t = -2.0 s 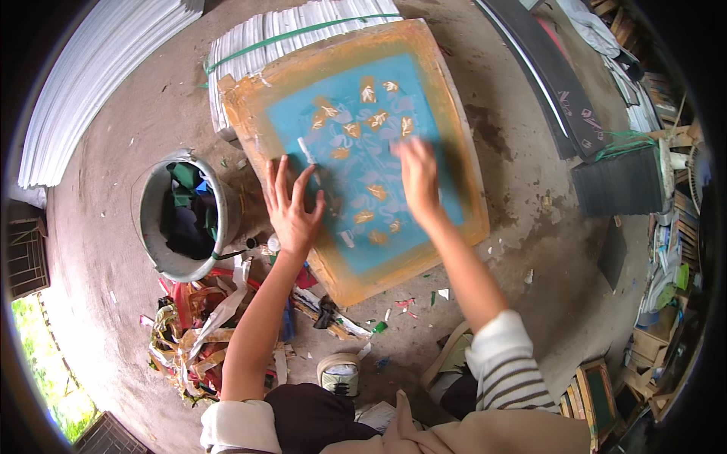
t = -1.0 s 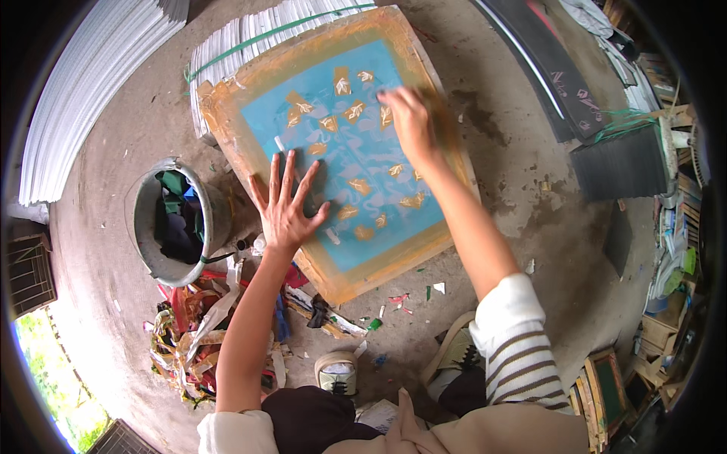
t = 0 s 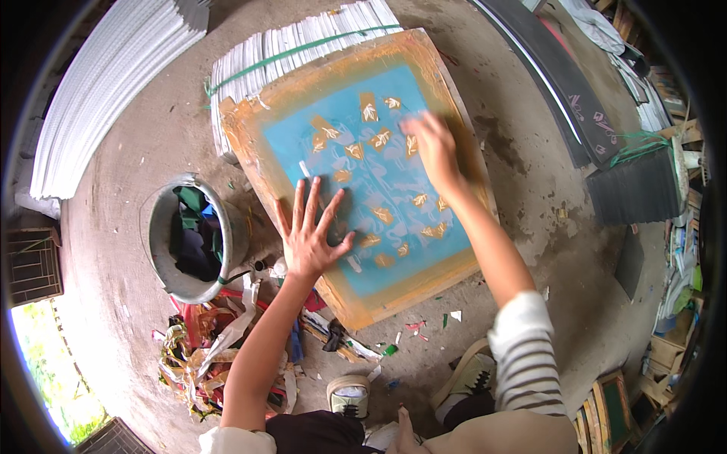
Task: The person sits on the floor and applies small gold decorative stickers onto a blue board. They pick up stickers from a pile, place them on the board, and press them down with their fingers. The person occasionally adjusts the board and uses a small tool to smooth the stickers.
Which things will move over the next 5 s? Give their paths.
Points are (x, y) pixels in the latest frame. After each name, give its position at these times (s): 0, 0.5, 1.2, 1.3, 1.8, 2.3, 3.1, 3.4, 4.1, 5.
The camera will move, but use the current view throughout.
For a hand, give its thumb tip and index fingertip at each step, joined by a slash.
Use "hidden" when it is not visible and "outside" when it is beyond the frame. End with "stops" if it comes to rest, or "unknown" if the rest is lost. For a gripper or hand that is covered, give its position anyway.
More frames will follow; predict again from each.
small dark cloth scrap: (406, 123) (423, 231) (396, 157) (379, 97) (443, 273) (372, 257) (389, 281) (409, 282) (389, 274) (441, 135)
small white plastic bottle: (279, 268) (279, 268) (279, 268) (279, 268) (279, 268) (279, 268) (339, 325) (371, 321) (367, 299) (288, 283)
left hand: (350, 231)/(342, 189) (347, 232)/(340, 193) (349, 230)/(344, 192) (354, 229)/(349, 193) (384, 276)/(380, 240) (310, 268)/(280, 249) (359, 321)/(345, 292) (381, 317)/(367, 292) (372, 301)/(357, 284) (305, 272)/(287, 258)
right hand: (416, 129)/(408, 124) (427, 236)/(422, 234) (407, 172)/(399, 159) (395, 101)/(384, 98) (440, 274)/(443, 267) (367, 263)/(365, 254) (387, 284)/(386, 272) (399, 286)/(396, 274) (395, 278)/(386, 266) (419, 167)/(431, 139)

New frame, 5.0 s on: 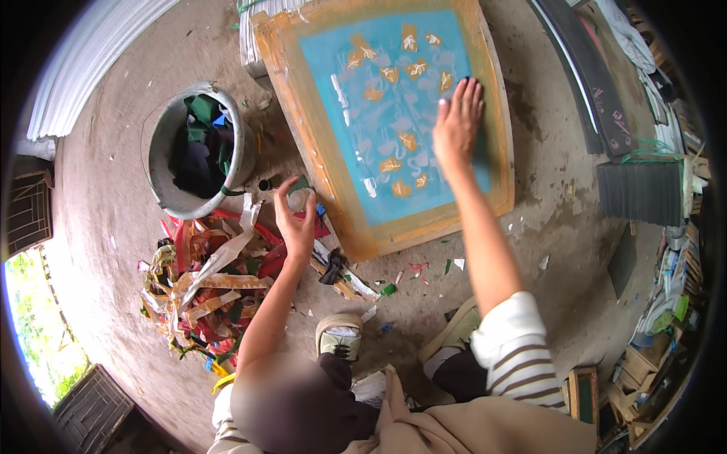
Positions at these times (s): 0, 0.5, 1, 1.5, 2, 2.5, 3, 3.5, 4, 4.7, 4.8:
small dark cloth scrap: (467, 81) hidden hidden hidden hidden hidden hidden (414, 206) hidden hidden hidden
left hand: (308, 197)/(291, 179) (331, 137)/(311, 109) (321, 140)/(305, 111) (320, 141)/(301, 112) (324, 141)/(308, 112) (322, 139)/(308, 111) (324, 144)/(314, 116) (328, 142)/(319, 116) (321, 143)/(315, 115) (325, 148)/(314, 115) (337, 147)/(328, 111)
right hand: (440, 107)/(457, 83) (441, 88)/(458, 65) (410, 152)/(417, 128) (410, 207)/(409, 181) (439, 205)/(437, 182) (455, 172)/(458, 147) (429, 178)/(414, 156) (428, 223)/(412, 206) (383, 206)/(366, 183) (409, 219)/(392, 205) (442, 131)/(432, 109)

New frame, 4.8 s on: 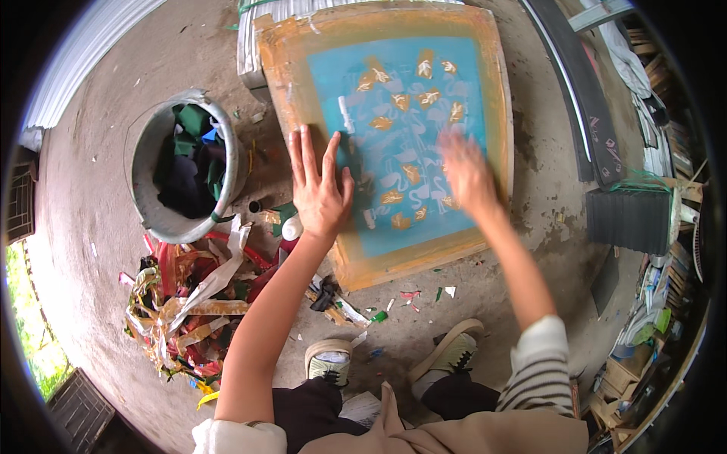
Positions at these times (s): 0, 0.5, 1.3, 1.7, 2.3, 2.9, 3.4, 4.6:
wood-framed blue printing screen: (398, 138) (398, 138) (398, 138) (398, 138) (397, 136) (421, 138) (484, 223) (514, 305)
left hand: (343, 171)/(338, 133) (329, 171)/(333, 136) (343, 162)/(345, 135) (332, 161)/(332, 134) (320, 124)/(275, 111) (312, 112)/(308, 122) (241, 158)/(256, 98) (176, 349)/(257, 235)
right hand: (449, 161)/(441, 138) (404, 221)/(390, 201) (483, 195)/(510, 186) (439, 247)/(454, 227) (481, 150)/(495, 128) (453, 67)/(471, 34) (652, 141)/(655, 117) (651, 278)/(673, 270)

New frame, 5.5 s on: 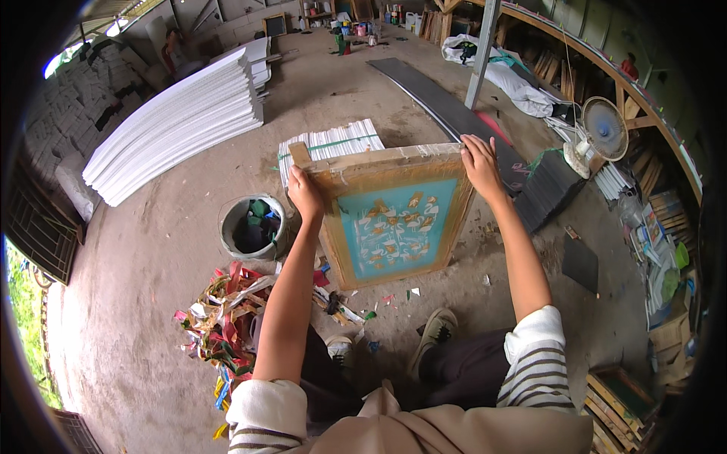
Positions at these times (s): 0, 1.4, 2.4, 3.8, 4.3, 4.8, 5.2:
wood-framed blue printing screen: (393, 221) (382, 213) (377, 216) (374, 198) (365, 206) stops
small dark cloth scrap: hidden (308, 167) (319, 157) (371, 179) (363, 205) (338, 230) hidden
left hand: (292, 166)/(303, 171) (295, 165)/(313, 165) (305, 167)/(305, 170) (323, 188)/(308, 189) (326, 191)/(306, 192) (317, 229)/(307, 216) (272, 233)/(269, 230)
right hand: (464, 149)/(463, 136) (312, 175)/(305, 155) (324, 162)/(325, 157) (371, 183)/(369, 180) (364, 208)/(364, 204) (341, 230)/(339, 228) (314, 250)/(311, 249)

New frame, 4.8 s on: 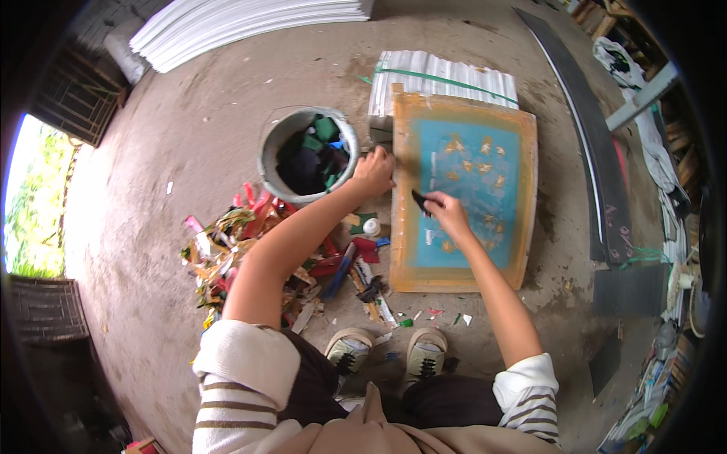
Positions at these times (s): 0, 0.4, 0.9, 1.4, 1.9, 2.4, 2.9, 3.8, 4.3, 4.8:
small bright blue cloth scrap: (337, 145) (337, 145) (343, 142) (383, 143) (499, 235) (503, 201) (497, 194) (511, 186) (482, 194) (488, 182)
left hand: (394, 185)/(388, 161) (331, 171)/(328, 163) (342, 144)/(336, 141) (374, 134)/(375, 138) (406, 188)/(404, 179) (393, 188)/(386, 177) (396, 186)/(389, 176) stops
right hand: (425, 206)/(422, 200) (379, 219)/(376, 212) (385, 201)/(379, 198) (385, 166)/(382, 156) (503, 231)/(505, 227) (505, 202)/(509, 194) (503, 205)/(500, 193) (505, 192)/(506, 191) (482, 198)/(483, 196) (487, 184)/(489, 184)

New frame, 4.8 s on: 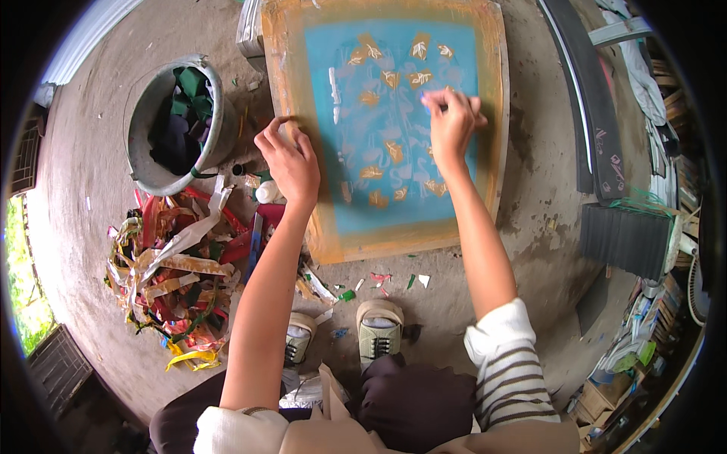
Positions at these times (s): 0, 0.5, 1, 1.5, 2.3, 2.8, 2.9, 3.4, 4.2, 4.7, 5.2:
small bright blue cloth scrap: (425, 100) (418, 95) (388, 127) (448, 123) (451, 109) (416, 187) (411, 216) (391, 148) (451, 106) (435, 238) (359, 212)
left hand: (296, 131)/(280, 119) (303, 131)/(281, 120) (300, 134)/(277, 123) (302, 132)/(280, 121) (299, 134)/(277, 125) (313, 131)/(282, 119) (323, 134)/(283, 120) (318, 142)/(282, 120) (329, 174)/(306, 141) (342, 231)/(330, 198) (331, 256)/(336, 226)
right hand: (425, 102)/(427, 103) (417, 102)/(419, 101) (397, 119)/(396, 118) (448, 116)/(453, 118) (448, 105)/(453, 107) (420, 188)/(421, 188) (412, 210)/(413, 211) (398, 150)/(400, 152) (444, 123)/(447, 125) (436, 237)/(438, 236) (376, 210)/(359, 203)

